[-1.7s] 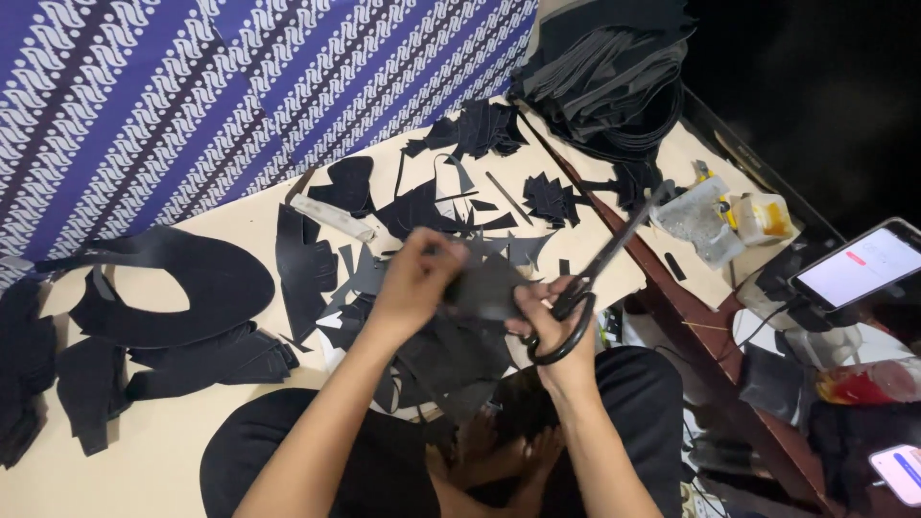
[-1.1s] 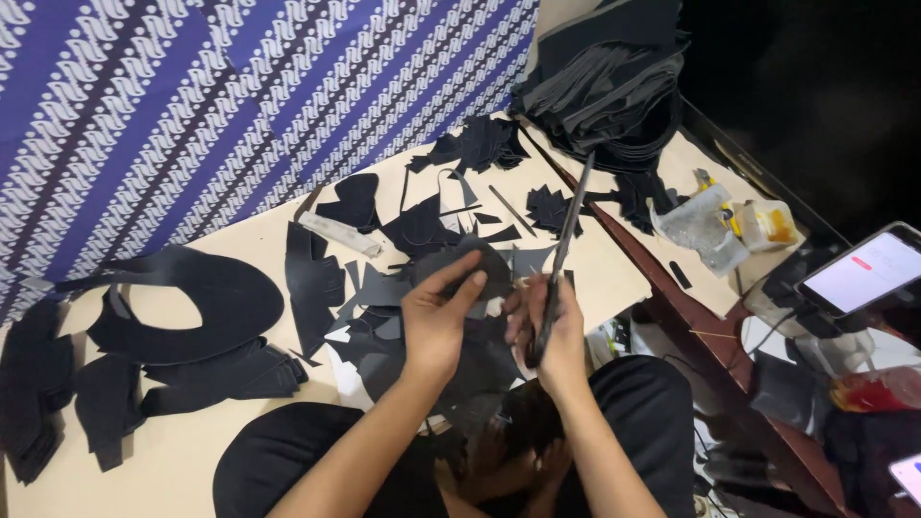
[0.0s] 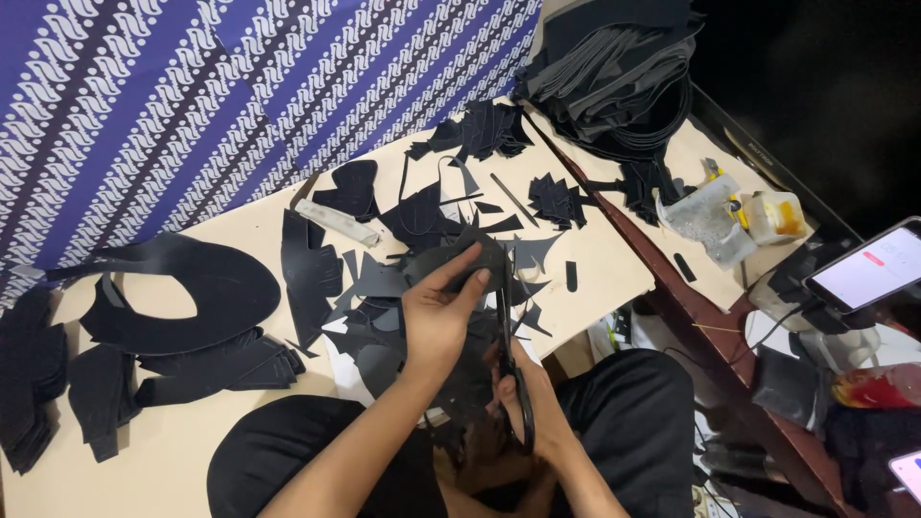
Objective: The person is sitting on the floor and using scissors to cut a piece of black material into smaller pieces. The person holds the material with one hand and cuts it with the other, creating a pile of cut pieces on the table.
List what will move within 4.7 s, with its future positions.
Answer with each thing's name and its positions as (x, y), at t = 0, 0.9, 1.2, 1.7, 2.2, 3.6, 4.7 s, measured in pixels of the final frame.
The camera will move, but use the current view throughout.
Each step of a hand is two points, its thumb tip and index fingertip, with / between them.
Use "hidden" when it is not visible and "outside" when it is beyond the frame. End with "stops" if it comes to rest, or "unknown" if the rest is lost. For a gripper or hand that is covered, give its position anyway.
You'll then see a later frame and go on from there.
large black scissors: (508, 353) (509, 347) (564, 279) (510, 362) (504, 356) (504, 358) (511, 352)
black material piece: (463, 266) (457, 262) (482, 285) (462, 255) (472, 256) (475, 258) (488, 269)
left hand: (484, 275)/(477, 247) (474, 274)/(477, 245) (483, 307)/(490, 267) (456, 258)/(449, 220) (481, 278)/(477, 243) (474, 269)/(471, 231) (484, 269)/(493, 274)
right hand: (503, 375)/(480, 363) (500, 371)/(492, 381) (505, 307)/(517, 296) (500, 381)/(482, 370) (497, 380)/(483, 377) (491, 381)/(493, 398) (497, 372)/(486, 345)

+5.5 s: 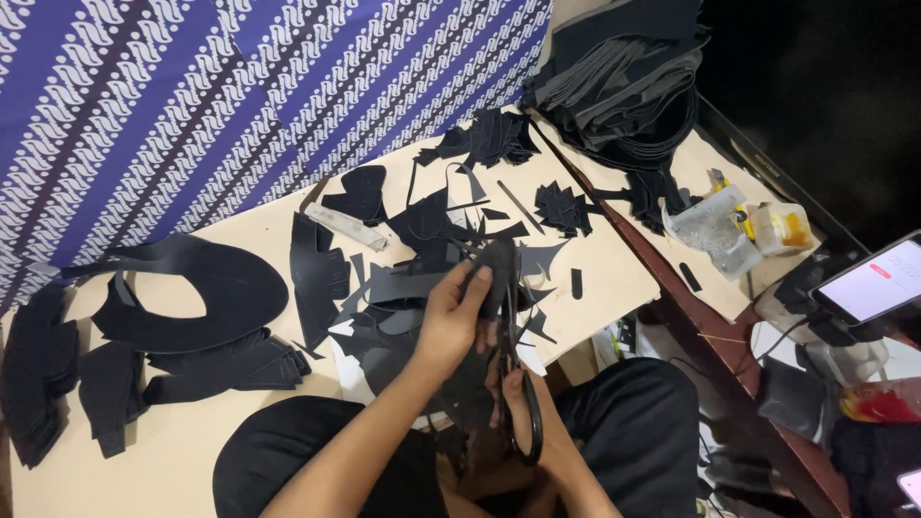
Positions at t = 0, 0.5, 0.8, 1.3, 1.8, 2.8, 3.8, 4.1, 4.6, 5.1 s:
left hand: (489, 272)/(498, 278) (493, 281)/(496, 252) (497, 282)/(493, 268) (488, 273)/(484, 273) (475, 265)/(464, 254) (461, 255)/(453, 238) (473, 276)/(467, 262) (473, 277)/(469, 260) stops
right hand: (507, 370)/(487, 388) (515, 359)/(484, 376) (518, 363)/(501, 351) (518, 363)/(511, 389) (515, 370)/(510, 391) (517, 383)/(508, 422) (486, 380)/(486, 396) (487, 378)/(486, 395) (490, 378)/(492, 405) (484, 367)/(486, 392)

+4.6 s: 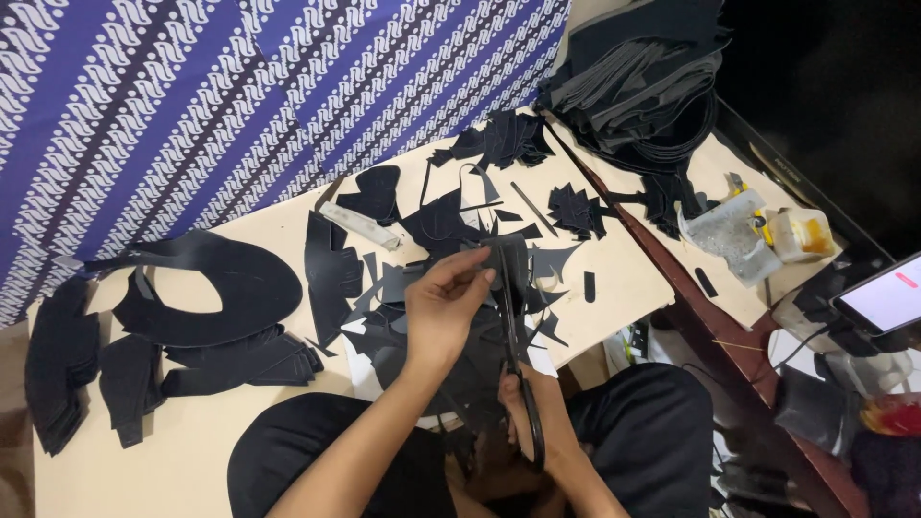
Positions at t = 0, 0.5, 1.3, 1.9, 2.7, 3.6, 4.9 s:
large black scissors: (514, 357) (510, 346) (567, 305) (635, 281) (516, 384) (507, 363) (509, 362)
black material piece: (498, 266) (493, 270) (510, 321) (613, 282) (621, 277) stops
black material piece: hidden hidden hidden hidden (474, 244) (490, 256) (491, 258)
left hand: (489, 275)/(487, 252) (489, 278)/(489, 256) (506, 330)/(504, 304) (496, 355)/(491, 312) (454, 249)/(453, 218) (481, 279)/(477, 238) (483, 281)/(484, 237)
right hand: (503, 377)/(504, 404) (497, 366)/(498, 391) (517, 333)/(533, 330) (599, 290)/(626, 299) (511, 407)/(492, 399) (492, 388)/(482, 371) (495, 385)/(502, 409)

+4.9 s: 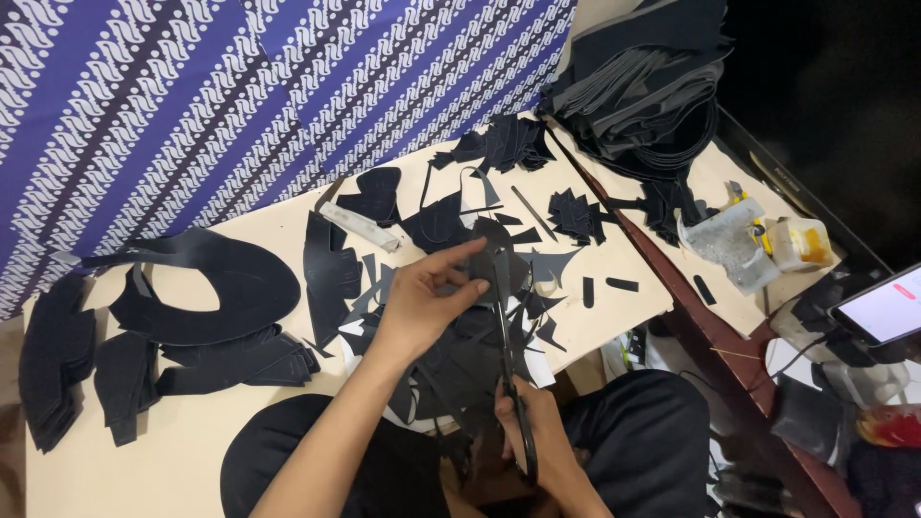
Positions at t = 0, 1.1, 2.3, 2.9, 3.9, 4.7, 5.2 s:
black material piece: (492, 262) (507, 283) (478, 275) (486, 284) (479, 258) stops
left hand: (484, 285)/(485, 241) (498, 286)/(479, 312) (473, 267)/(478, 268) (500, 287)/(486, 312) (486, 272)/(479, 295) (484, 278)/(479, 253) (484, 277)/(481, 250)
right hand: (494, 390)/(500, 414) (510, 376)/(489, 394) (514, 379)/(502, 414) (509, 379)/(485, 396) (511, 381)/(498, 410) (494, 383)/(495, 407) (492, 377)/(498, 407)

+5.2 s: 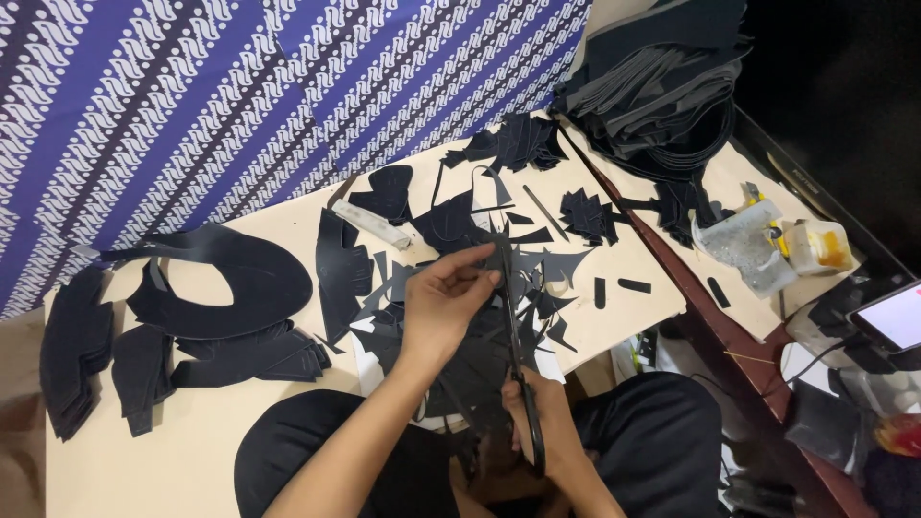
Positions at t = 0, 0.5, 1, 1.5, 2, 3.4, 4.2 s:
large black scissors: (518, 360) (517, 348) (516, 355) (510, 364) (510, 364) (653, 302) (609, 350)
black material piece: (495, 259) (494, 261) (469, 254) (474, 264) (476, 267) (604, 288) (605, 295)
long dark grey scrap: hidden hidden hidden hidden hidden (463, 287) (445, 235)
left hand: (496, 276)/(492, 248) (497, 281)/(495, 253) (466, 263)/(454, 245) (470, 273)/(474, 267) (477, 275)/(481, 270) (416, 292)/(411, 292) (421, 237)/(433, 227)
right hand: (501, 376)/(507, 407) (504, 361)/(507, 393) (505, 377)/(506, 401) (503, 392)/(494, 392) (501, 386)/(505, 403) (616, 300)/(639, 309) (585, 370)/(594, 376)

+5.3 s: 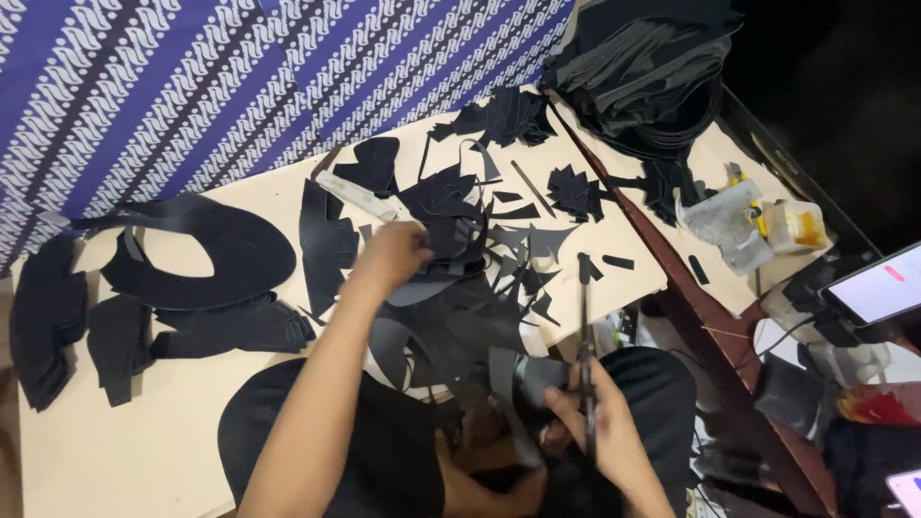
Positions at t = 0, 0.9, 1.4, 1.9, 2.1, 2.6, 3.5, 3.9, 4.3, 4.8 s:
large black scissors: (586, 363) (615, 282) (527, 287) (592, 275) (612, 284) (652, 313) (572, 381) (584, 348) (607, 339) (576, 342)
black scrap with thin tail: (446, 248) (455, 241) (429, 231) (438, 210) (443, 216) (529, 349) hidden hidden hidden hidden
small black scrap: hidden hidden hidden hidden hidden hidden (439, 221) (456, 251) (535, 461) hidden
left hand: (428, 255)/(425, 240) (442, 242)/(439, 241) (408, 219)/(408, 211) (401, 210)/(397, 203) (391, 214)/(407, 220) (517, 358)/(503, 333) (421, 209)/(424, 209) (446, 233)/(462, 237) (470, 369)/(487, 345) (454, 276)/(443, 244)
right hand: (548, 393)/(566, 380) (552, 310)/(577, 306) (468, 353)/(494, 320) (492, 316)/(515, 302) (535, 317)/(556, 323) (558, 335)/(599, 343) (556, 415)/(553, 395) (557, 363)/(562, 356) (549, 400)/(589, 382) (560, 376)/(558, 347)

